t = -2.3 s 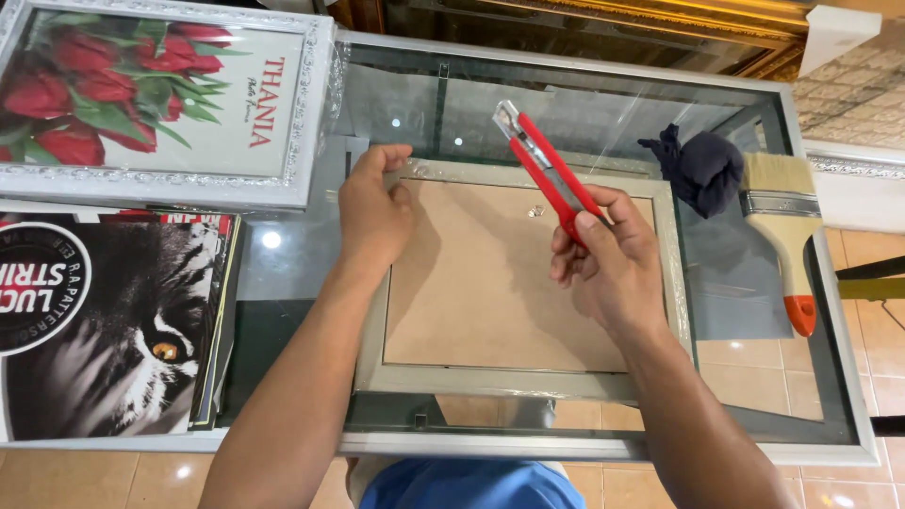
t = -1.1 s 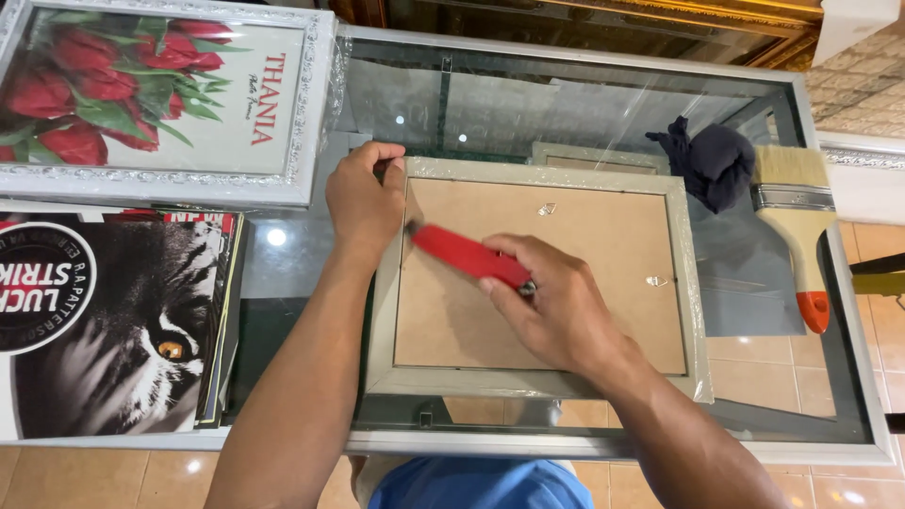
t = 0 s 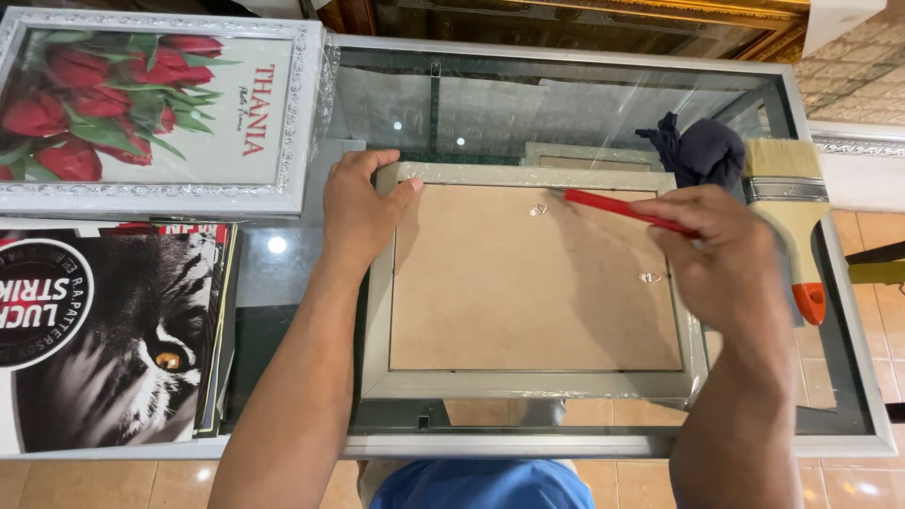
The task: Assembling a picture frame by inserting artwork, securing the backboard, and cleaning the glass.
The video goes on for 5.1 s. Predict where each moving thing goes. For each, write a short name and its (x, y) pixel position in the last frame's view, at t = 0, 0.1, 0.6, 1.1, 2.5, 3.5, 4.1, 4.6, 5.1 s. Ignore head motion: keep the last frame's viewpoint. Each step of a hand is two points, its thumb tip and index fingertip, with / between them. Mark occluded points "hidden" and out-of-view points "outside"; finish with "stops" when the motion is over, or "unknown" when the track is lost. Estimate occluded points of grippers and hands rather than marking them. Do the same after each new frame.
red utility knife: (629, 212) (682, 214) (723, 212) (758, 296) (525, 335) (490, 233) (594, 214) (581, 192) (371, 188)
beige picture frame: (533, 280) (531, 282) (522, 279) (522, 276) (525, 282) (538, 282) (526, 279) (519, 278) (517, 272)
left hand: (410, 187)/(395, 161) (406, 188)/(395, 161) (396, 184)/(390, 161) (396, 182)/(388, 161) (396, 179)/(391, 166) (493, 220)/(515, 216) (581, 224)/(581, 214) (568, 201)/(557, 199) (363, 204)/(351, 206)
right hand: (654, 231)/(639, 207) (712, 231)/(699, 208) (755, 222)/(756, 190) (799, 271)/(777, 263) (567, 343)/(538, 326) (502, 314)/(494, 253) (678, 184)/(671, 173) (667, 213)/(655, 178) (661, 228)/(659, 183)

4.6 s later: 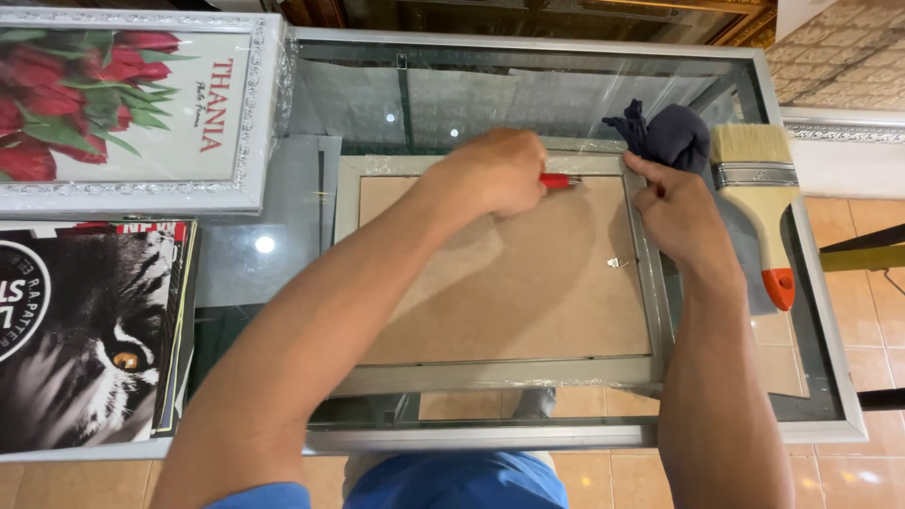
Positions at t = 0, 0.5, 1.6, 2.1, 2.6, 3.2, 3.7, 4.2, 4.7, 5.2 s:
red utility knife: (552, 181) (320, 190) (540, 210) (582, 250) (617, 283) (454, 343) (192, 348) (184, 326) stops
left hand: (537, 191)/(527, 189) (327, 196)/(317, 199) (530, 218)/(521, 239) (584, 223)/(581, 230) (596, 291)/(587, 307) (438, 316)/(423, 332) (212, 333)/(196, 323) (389, 172)/(387, 159) (396, 181)/(392, 173) (398, 185)/(392, 180)
right hand: (640, 201)/(628, 166) (632, 216)/(631, 171) (645, 195)/(636, 172) (648, 199)/(629, 173) (646, 196)/(636, 171) (620, 210)/(635, 175) (622, 212)/(637, 173) (628, 211)/(641, 169) (576, 191)/(576, 179) (575, 186)/(578, 183)

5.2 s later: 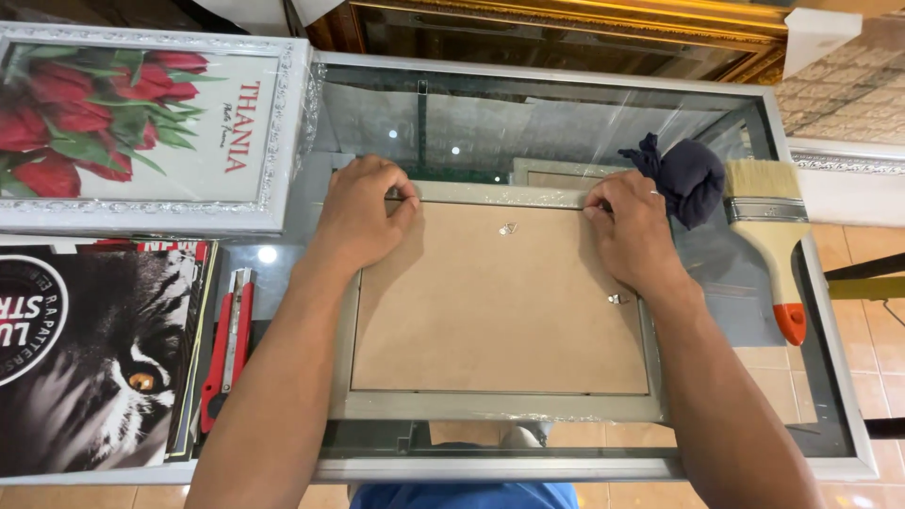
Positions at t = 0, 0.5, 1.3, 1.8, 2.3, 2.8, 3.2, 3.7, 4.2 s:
left hand: (414, 207)/(408, 202) (377, 215)/(366, 205) (347, 292)/(338, 303) (366, 297)/(360, 306) (398, 387)/(393, 388) (406, 384)/(407, 385) (413, 402)/(401, 403) (399, 198)/(416, 188) (392, 194)/(400, 193)
right hand: (587, 212)/(589, 209) (627, 243)/(638, 240) (651, 292)/(653, 303) (626, 325)/(629, 332) (605, 389)/(606, 390) (600, 388)/(614, 397) (599, 404)/(596, 394) (598, 219)/(601, 209) (587, 203)/(594, 210)

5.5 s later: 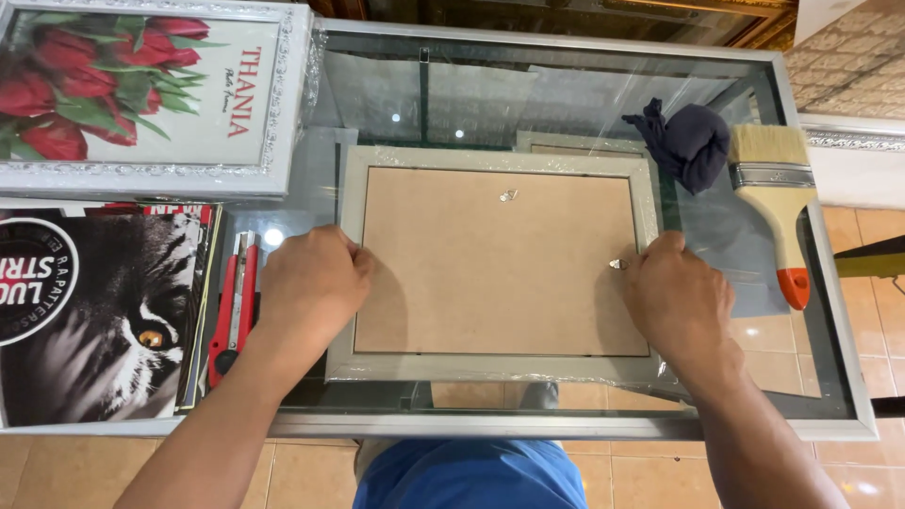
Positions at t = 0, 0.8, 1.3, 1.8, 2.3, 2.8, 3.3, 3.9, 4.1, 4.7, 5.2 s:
brown backboard: (501, 262) (501, 262) (499, 262) (499, 263) (509, 253) (505, 2) (514, 32) (496, 87) stops
clear plastic film: hidden hidden hidden hidden hidden (505, 263) (505, 263) (505, 263) (505, 263) (507, 264) (510, 241)
left hand: (358, 259)/(343, 272) (370, 183)/(367, 181) (375, 134)/(379, 147) (354, 127)/(376, 146) (345, 127)/(371, 143) (378, 141)/(374, 147) (391, 150)/(386, 150) (394, 152)/(389, 140) (392, 150)/(388, 138) (408, 176)/(394, 148) (418, 182)/(386, 159)
right hand: (642, 261)/(664, 271) (609, 207)/(609, 201) (512, 203)/(518, 195) (509, 199)/(515, 200) (524, 187)/(525, 161) outside outside (563, 133)/(572, 117) (566, 142)/(580, 121) (585, 218)/(599, 155) (603, 188)/(614, 183)

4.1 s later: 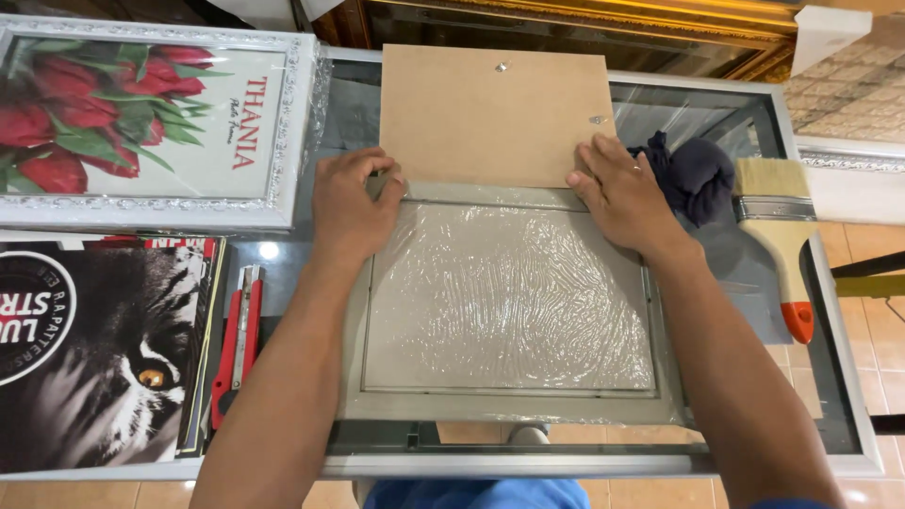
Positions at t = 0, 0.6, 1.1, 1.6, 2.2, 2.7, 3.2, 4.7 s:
clear plastic film: (509, 294) (510, 295) (514, 272) (534, 180) (514, 156) (514, 160) (527, 163) (515, 158)
left hand: (396, 179)/(392, 168) (412, 206)/(398, 177) (422, 212)/(391, 190) (414, 185)/(397, 149) (422, 215)/(416, 188) (423, 213)/(404, 155) (433, 227)/(451, 159) (441, 211)/(422, 160)
right hand: (568, 174)/(581, 151) (586, 248)/(600, 186) (603, 218)/(614, 213) (630, 207)/(673, 145) (597, 223)/(609, 184) (600, 221)/(605, 189) (610, 213)/(613, 208) (591, 222)/(623, 165)

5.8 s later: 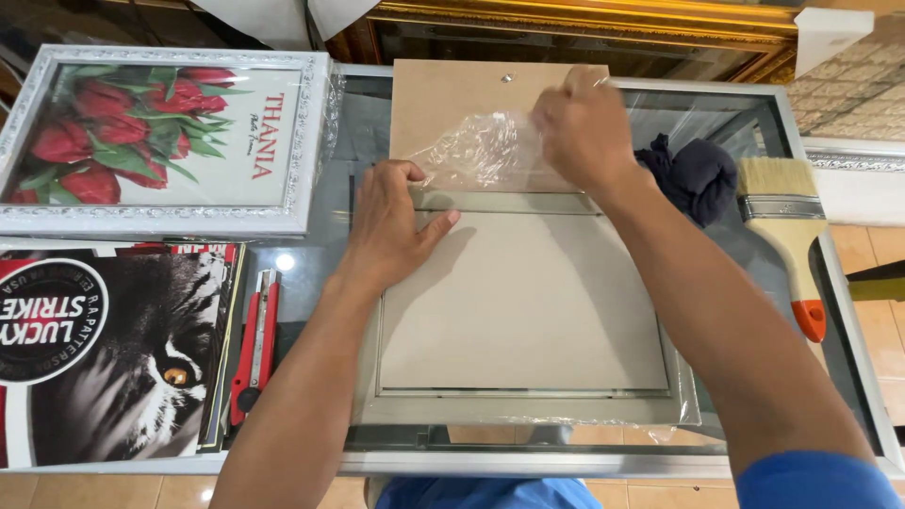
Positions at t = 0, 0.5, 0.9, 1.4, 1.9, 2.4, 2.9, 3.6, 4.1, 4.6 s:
clear plastic film: (488, 148) (525, 120) (477, 127) (486, 121) stops
off-white paper sheet: (520, 301) (520, 301) (520, 301) (520, 301) (520, 301) (524, 300) (549, 298) (558, 300) (551, 295) (547, 296)
left hand: (452, 216)/(419, 175) (451, 216)/(413, 158) (448, 215)/(419, 167) (419, 208)/(400, 165) (424, 224)/(392, 163) (423, 222)/(392, 165) (424, 223)/(394, 164) (411, 204)/(384, 167) (404, 196)/(391, 171) (403, 195)/(390, 174)
right hand: (543, 108)/(550, 104) (555, 164)/(550, 157) (462, 163)/(453, 107) (675, 215)/(661, 199) (666, 231)/(644, 209) (725, 205)/(686, 190) (655, 260)/(651, 238) (663, 264)/(653, 240) (648, 257)/(659, 236) (867, 274)/(852, 294)

